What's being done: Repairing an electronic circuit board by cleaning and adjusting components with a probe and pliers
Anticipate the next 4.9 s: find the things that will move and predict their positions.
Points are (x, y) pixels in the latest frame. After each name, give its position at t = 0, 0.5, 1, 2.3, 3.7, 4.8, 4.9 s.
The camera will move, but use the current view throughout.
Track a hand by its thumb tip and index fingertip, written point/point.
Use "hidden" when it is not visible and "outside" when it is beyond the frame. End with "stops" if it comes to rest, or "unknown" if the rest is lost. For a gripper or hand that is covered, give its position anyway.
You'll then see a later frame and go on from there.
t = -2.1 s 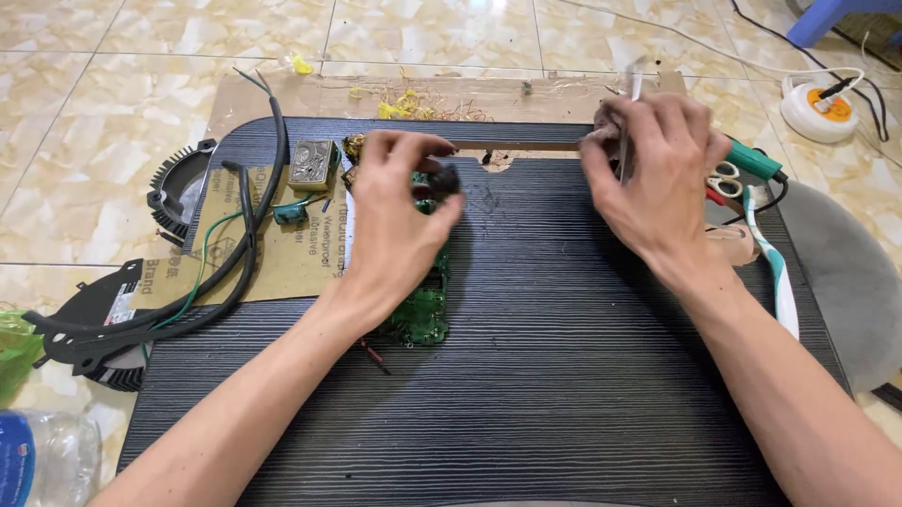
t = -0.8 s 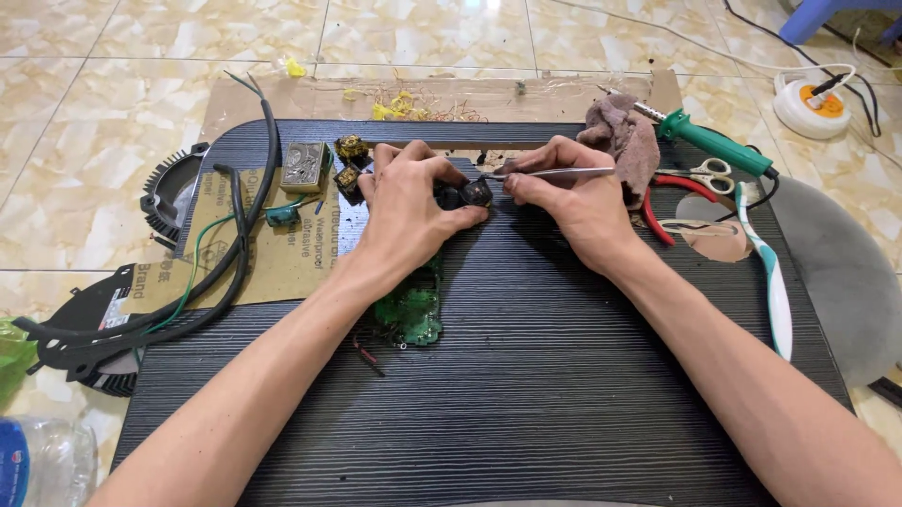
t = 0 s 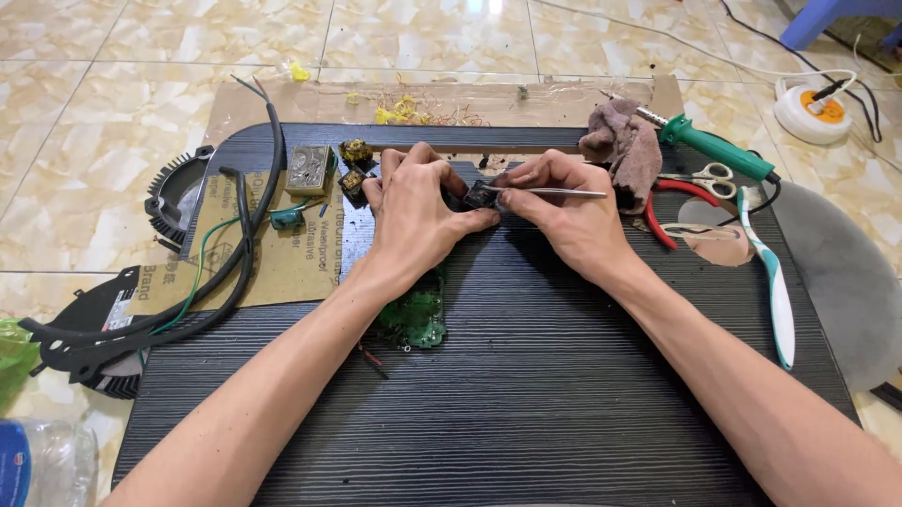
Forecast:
metal tweezers: (547, 192) (545, 192) (548, 187) (559, 187) (559, 182) (527, 219) (534, 211)
right hand: (499, 195)/(513, 191) (497, 198)/(510, 191) (498, 194)/(513, 188) (513, 201)/(527, 190) (514, 198)/(529, 188) (492, 208)/(502, 221) (505, 198)/(512, 206)

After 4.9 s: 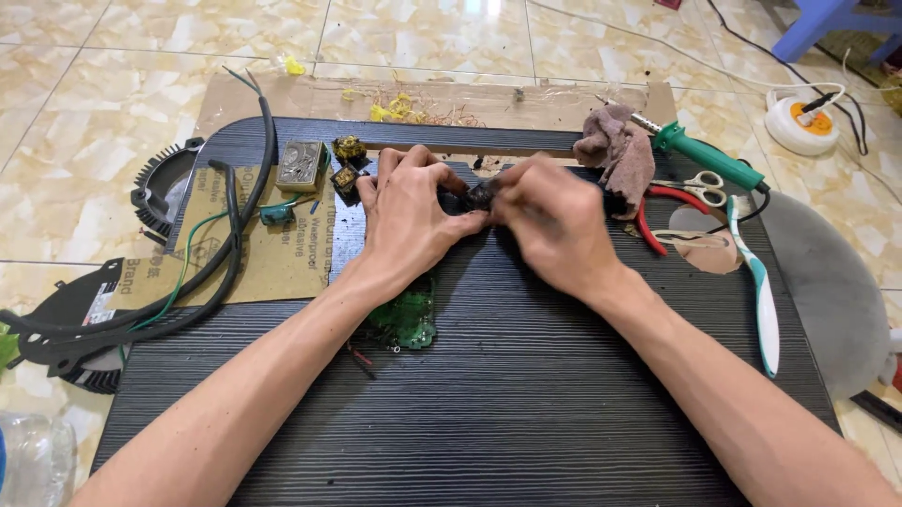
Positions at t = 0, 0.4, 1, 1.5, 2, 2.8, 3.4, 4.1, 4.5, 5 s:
metal tweezers: (527, 214) (533, 204) (537, 204) (543, 199) (545, 191) (556, 196) (555, 196) (559, 191) (572, 174) (568, 170)
right hand: (498, 200)/(505, 208) (488, 201)/(503, 203) (496, 208)/(504, 201) (497, 198)/(504, 191) (503, 185)/(508, 182) (514, 193)/(515, 185) (512, 195)/(515, 185) (516, 192)/(523, 184) (529, 172)/(541, 173) (531, 160)/(542, 166)

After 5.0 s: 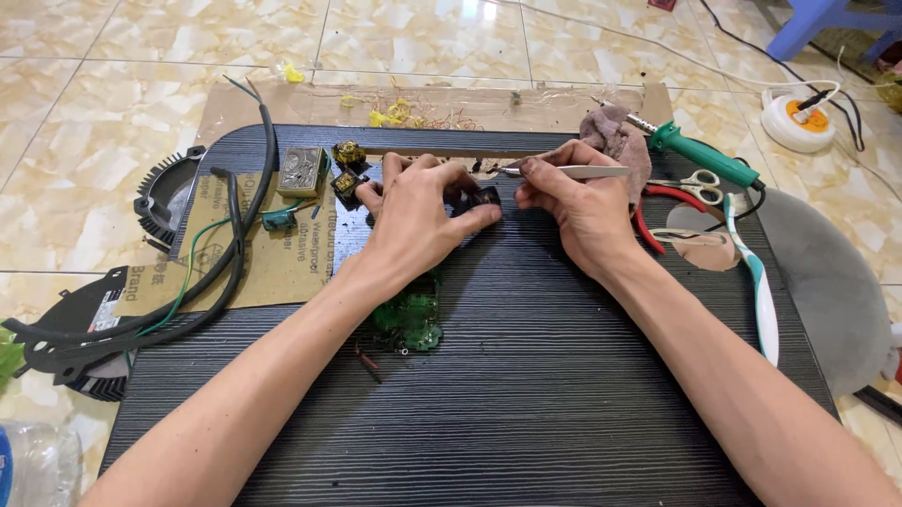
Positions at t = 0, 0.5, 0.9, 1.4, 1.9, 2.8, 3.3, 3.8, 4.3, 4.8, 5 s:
small black component with copper coil: (482, 199) (482, 192) (483, 177) (471, 200) stops
left hand: (498, 213)/(478, 197) (494, 198)/(478, 169) (496, 184)/(483, 181) (466, 170)/(461, 175) (482, 214)/(470, 180) (485, 214)/(476, 183) (483, 217)/(477, 187) (481, 216)/(476, 183) (481, 217)/(473, 188) stops
right hand: (526, 162)/(538, 167) (519, 180)/(531, 160) (545, 143)/(546, 155) (522, 176)/(538, 156) (514, 180)/(533, 171) (502, 191)/(519, 175) (496, 189)/(516, 172) (512, 194)/(536, 182) (512, 193)/(535, 184) (508, 197)/(530, 186) (521, 188)/(543, 176)

